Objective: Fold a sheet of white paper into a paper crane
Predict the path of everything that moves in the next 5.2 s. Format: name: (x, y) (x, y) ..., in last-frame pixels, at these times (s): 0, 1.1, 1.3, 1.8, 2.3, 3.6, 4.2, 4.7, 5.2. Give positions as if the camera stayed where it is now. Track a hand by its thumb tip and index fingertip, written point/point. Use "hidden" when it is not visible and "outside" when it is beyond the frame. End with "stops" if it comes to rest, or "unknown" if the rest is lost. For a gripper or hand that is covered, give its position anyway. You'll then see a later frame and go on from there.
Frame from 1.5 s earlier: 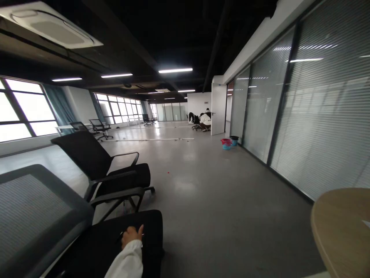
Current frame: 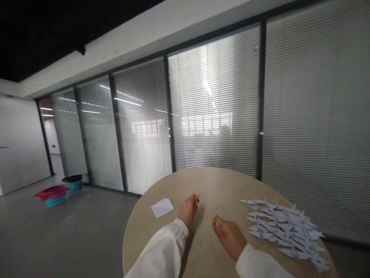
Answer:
square sheet of white paper: (162, 208) (162, 208) (162, 208) (162, 208) (162, 208) (163, 204) (164, 203) (168, 205) (196, 210)

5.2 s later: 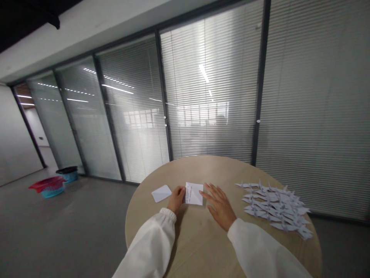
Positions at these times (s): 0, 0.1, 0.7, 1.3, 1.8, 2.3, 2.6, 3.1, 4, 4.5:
square sheet of white paper: (194, 194) (197, 194) (203, 195) (205, 200) (204, 200) (204, 202) (202, 202) (204, 198) (209, 202) (209, 202)
left hand: (186, 188)/(186, 192) (189, 189)/(189, 193) (196, 190)/(196, 194) (200, 196)/(199, 189) (198, 194)/(196, 193) (201, 194)/(198, 189) (201, 192)/(198, 189) (205, 200)/(202, 185) (208, 198)/(204, 194) (208, 198)/(204, 195)
right hand: (213, 205)/(201, 192) (213, 205)/(200, 194) (216, 202)/(204, 194) (215, 200)/(207, 191) (215, 195)/(208, 191) (208, 201)/(207, 199) (207, 204)/(207, 203) (212, 206)/(208, 202) (212, 197)/(210, 197) (213, 195)/(211, 200)

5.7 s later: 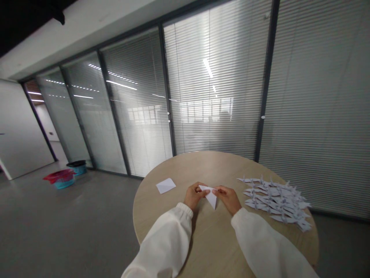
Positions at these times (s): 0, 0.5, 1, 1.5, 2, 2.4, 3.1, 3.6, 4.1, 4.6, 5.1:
square sheet of white paper: (210, 195) (211, 195) (210, 194) (206, 197) (207, 196) (209, 191) (212, 186) (214, 185) (213, 186) (209, 191) (210, 191)
left hand: (210, 191)/(207, 188) (206, 187)/(207, 186) (205, 185)/(207, 185) (203, 182)/(204, 187) (207, 186)/(206, 192) (211, 191)/(208, 197) (214, 197)/(214, 202) (214, 196)/(215, 201) (214, 196)/(214, 200) (208, 188)/(206, 191) (209, 190)/(211, 190)
right hand: (214, 190)/(212, 192) (214, 190)/(213, 190) (214, 189)/(212, 190) (211, 191)/(209, 194) (213, 191)/(211, 194) (216, 189)/(213, 191) (218, 186)/(217, 187) (221, 185)/(219, 185) (220, 186)/(218, 186) (217, 194)/(212, 182) (212, 194)/(212, 196)

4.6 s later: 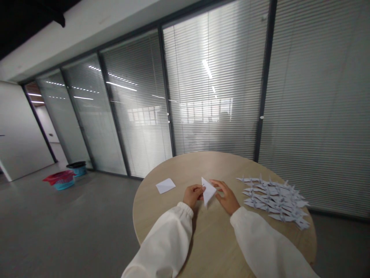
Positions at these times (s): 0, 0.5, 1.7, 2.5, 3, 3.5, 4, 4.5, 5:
square sheet of white paper: (208, 191) (209, 190) (210, 196) (210, 195) (211, 195) (209, 191) (212, 190) (210, 197) (213, 197)
left hand: (207, 188)/(205, 191) (208, 189)/(211, 189) (211, 191)/(211, 198) (212, 192)/(211, 197) (212, 193)/(211, 197) (211, 190)/(209, 190) (211, 189)/(209, 191) (210, 193)/(209, 196) (213, 194)/(214, 202)
right hand: (216, 193)/(211, 181) (211, 193)/(212, 195) (212, 190)/(212, 186) (213, 189)/(212, 189) (214, 189)/(212, 190) (215, 186)/(215, 188) (218, 185)/(218, 186) (212, 191)/(210, 191) (213, 190)/(212, 191)

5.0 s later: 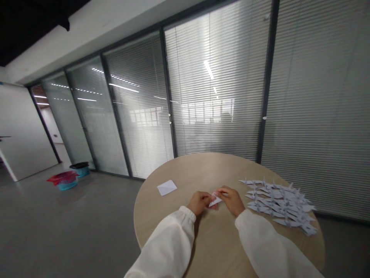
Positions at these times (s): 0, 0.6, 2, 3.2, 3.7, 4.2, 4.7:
square sheet of white paper: (216, 199) (218, 198) (216, 201) (210, 197) (208, 197) (210, 191) (209, 190)
left hand: (215, 197)/(216, 205) (217, 199)/(215, 208) (217, 195)/(217, 206) (211, 191)/(210, 200) (209, 190)/(205, 200) (207, 188)/(205, 198) (205, 187)/(205, 195)
right hand: (216, 192)/(214, 194) (218, 191)/(216, 192) (216, 193)/(216, 198) (213, 194)/(214, 203) (211, 195)/(211, 203) (215, 191)/(215, 200) (215, 190)/(215, 198)

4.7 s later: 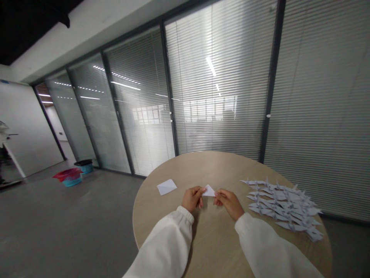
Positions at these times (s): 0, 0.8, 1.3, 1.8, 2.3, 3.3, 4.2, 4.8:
left hand: (205, 188)/(205, 196) (208, 196)/(205, 179) (210, 200)/(211, 187) (207, 190)/(208, 182) (206, 188)/(209, 189) (210, 194)/(211, 188) (210, 193)/(210, 191) (208, 190)/(208, 196)
right hand: (216, 192)/(215, 199) (218, 191)/(218, 198) (215, 193)/(216, 199) (221, 187)/(221, 193) (223, 189)/(222, 194) (213, 201)/(212, 192) (221, 190)/(219, 193) (226, 186)/(225, 190)

